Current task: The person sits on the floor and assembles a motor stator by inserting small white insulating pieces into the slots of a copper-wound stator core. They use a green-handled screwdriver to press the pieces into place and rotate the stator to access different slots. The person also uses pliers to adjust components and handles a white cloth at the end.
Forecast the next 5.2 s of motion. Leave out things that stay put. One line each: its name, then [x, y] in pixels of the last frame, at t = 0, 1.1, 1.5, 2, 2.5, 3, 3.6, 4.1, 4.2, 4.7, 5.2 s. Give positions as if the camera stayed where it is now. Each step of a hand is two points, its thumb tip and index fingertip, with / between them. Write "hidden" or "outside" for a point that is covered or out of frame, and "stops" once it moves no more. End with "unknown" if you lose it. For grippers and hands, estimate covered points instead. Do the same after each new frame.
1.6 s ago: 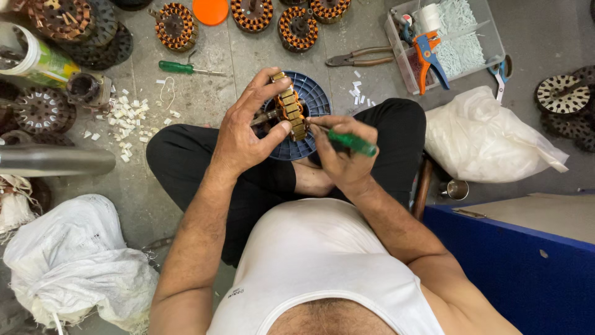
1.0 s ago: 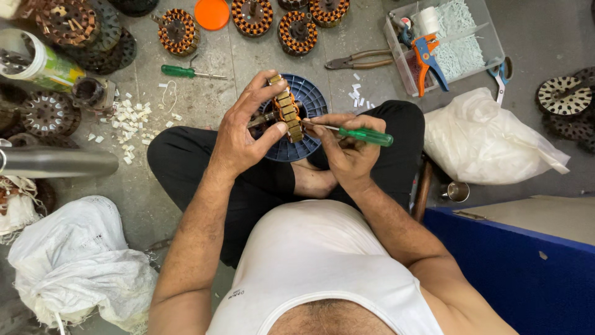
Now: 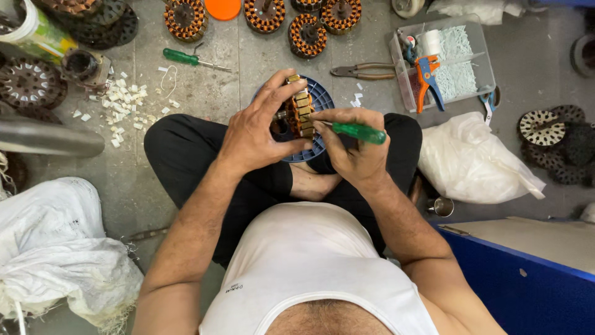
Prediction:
copper-wound stator with steel shaft: [300, 110] [303, 113] [303, 115] [305, 115] [304, 113] [313, 111] [325, 108] [320, 104] [320, 104] [317, 102] [314, 101]
green-handled screwdriver: [350, 129] [367, 107] [354, 115] [364, 105] [361, 105] [396, 71] hidden hidden hidden hidden hidden
left hand: [308, 150]/[302, 84] [313, 149]/[301, 114] [313, 150]/[292, 124] [314, 150]/[293, 126] [313, 150]/[298, 127] [316, 152]/[307, 116] [290, 125]/[271, 95] [286, 117]/[272, 96] [288, 119]/[274, 97] [281, 112]/[267, 96] [278, 113]/[263, 98]
right hand: [320, 125]/[343, 115] [335, 114]/[358, 95] [326, 118]/[343, 103] [333, 114]/[355, 95] [329, 114]/[350, 97] [383, 96]/[398, 76] [368, 99]/[376, 93] [364, 101]/[367, 93] [365, 99]/[365, 94] [367, 97]/[370, 94] [363, 99]/[362, 95]

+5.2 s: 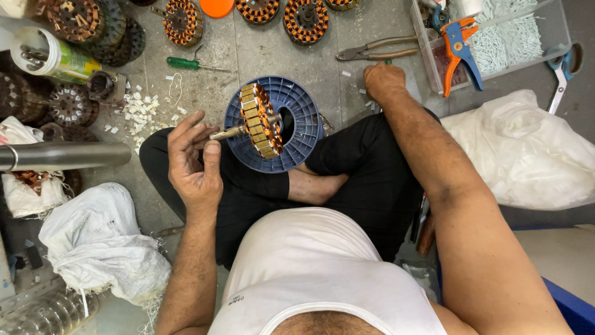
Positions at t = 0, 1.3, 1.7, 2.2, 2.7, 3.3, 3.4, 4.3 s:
copper-wound stator with steel shaft: [260, 121] [244, 142] [244, 142] [244, 142] [256, 137] stops
small white insulating piece: hidden [268, 206] [269, 208] [268, 214] [281, 141] [274, 137] stops
left hand: [215, 143]/[202, 127] [273, 211]/[270, 201] [266, 217]/[262, 209] [262, 219]/[258, 214] [256, 148]/[241, 115] [257, 147]/[255, 111] stops
right hand: [374, 79]/[373, 73] [286, 212]/[271, 203] [281, 211]/[270, 202] [280, 212]/[275, 209] [287, 149]/[285, 138] [279, 142]/[279, 136] stops

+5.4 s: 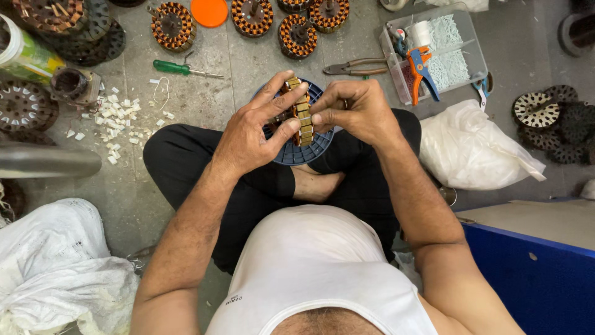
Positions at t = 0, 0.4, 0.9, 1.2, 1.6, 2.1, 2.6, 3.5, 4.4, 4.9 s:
green-handled screwdriver: [365, 92] [365, 92] [365, 92] [365, 92] [364, 87] [368, 73] [383, 81] [297, 161] [431, 122] [403, 139]
left hand: [299, 125]/[304, 90] [295, 123]/[304, 88] [303, 136]/[302, 79] [311, 148]/[298, 77] [311, 146]/[302, 79] [310, 144]/[301, 78] [306, 133]/[301, 79] [307, 136]/[302, 82] [301, 131]/[307, 89] [300, 129]/[306, 90]
right hand: [315, 117]/[315, 109] [311, 116]/[320, 106] [358, 85]/[365, 80] [368, 106]/[373, 99] [363, 98]/[371, 78] [367, 83]/[369, 76] [343, 119]/[375, 104] [309, 139]/[313, 133] [340, 132]/[361, 120] [323, 138]/[342, 132]

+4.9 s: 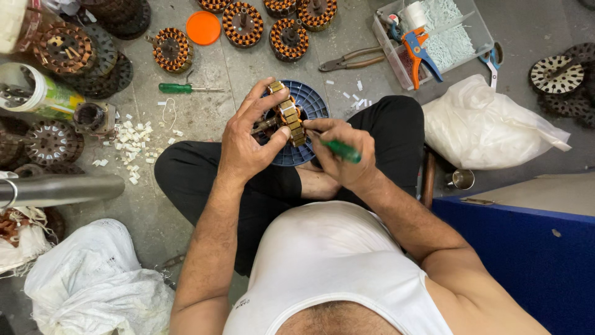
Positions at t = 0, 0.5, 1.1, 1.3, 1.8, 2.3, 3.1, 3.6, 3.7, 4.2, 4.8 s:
green-handled screwdriver: [336, 146] [344, 125] [352, 139] [343, 134] [304, 119] [263, 131] [274, 114] [318, 100] [315, 102] [326, 102] [342, 91]
left hand: [284, 133]/[284, 93] [284, 132]/[285, 94] [285, 133]/[285, 95] [284, 133]/[284, 95] [299, 147]/[280, 92] [300, 148]/[281, 94] [298, 148]/[277, 93] [301, 147]/[279, 126] [301, 147]/[278, 126] [301, 147]/[282, 126] [299, 149]/[284, 128]
right hand: [309, 138]/[326, 131] [317, 126]/[340, 113] [319, 133]/[335, 136] [317, 130]/[332, 124] [297, 120]/[308, 102] [281, 123]/[286, 104] [289, 120]/[293, 95] [307, 113]/[314, 95] [302, 114]/[309, 97] [302, 113]/[313, 98] [306, 112]/[321, 90]

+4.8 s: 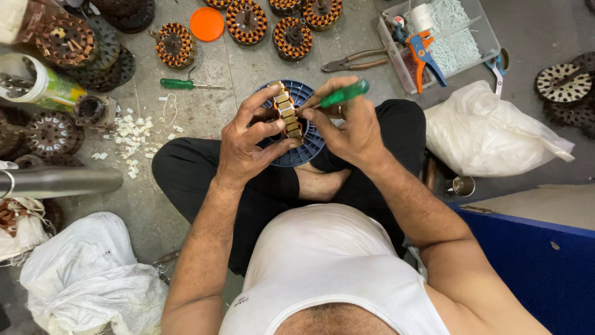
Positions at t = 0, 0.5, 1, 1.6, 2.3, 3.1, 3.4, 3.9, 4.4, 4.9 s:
green-handled screwdriver: [335, 97] [336, 81] [341, 107] [367, 75] [355, 68] [358, 81] stops
small white insulating piece: hidden hidden hidden hidden hidden hidden [342, 144] [327, 173] [317, 182] [317, 145]
left hand: [300, 148]/[284, 126] [300, 148]/[283, 127] [300, 145]/[285, 123] [294, 152]/[264, 114] [274, 146]/[246, 120] [275, 141]/[264, 134] [329, 171]/[327, 156] [322, 180]/[319, 172] [315, 187]/[310, 181] [303, 153]/[297, 140]
right hand: [307, 111]/[322, 90] [310, 104]/[326, 78] [309, 115]/[323, 104] [372, 93]/[377, 72] [354, 87]/[353, 83] [351, 85]/[355, 79] [355, 146]/[353, 141] [337, 184]/[332, 167] [326, 183]/[325, 177] [327, 152]/[327, 142]

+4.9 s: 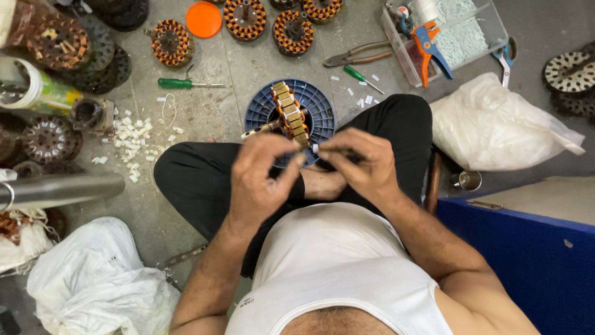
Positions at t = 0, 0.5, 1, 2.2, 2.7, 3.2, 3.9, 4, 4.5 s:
small white insulating piece: [315, 148] [311, 123] [307, 123] [301, 128] [300, 128] [301, 129] [297, 131] [297, 133] hidden
left hand: [300, 158]/[293, 146] [292, 133]/[291, 92] [289, 135]/[287, 97] [286, 136]/[285, 98] [286, 139]/[284, 99] [283, 144]/[281, 101] [282, 143]/[279, 101] stops
right hand: [326, 154]/[325, 145] [318, 132]/[320, 120] [314, 131]/[316, 125] [304, 129]/[306, 121] [305, 131]/[306, 124] [311, 129]/[308, 121] [301, 134]/[301, 125] [299, 128]/[312, 113] [317, 113]/[325, 103]

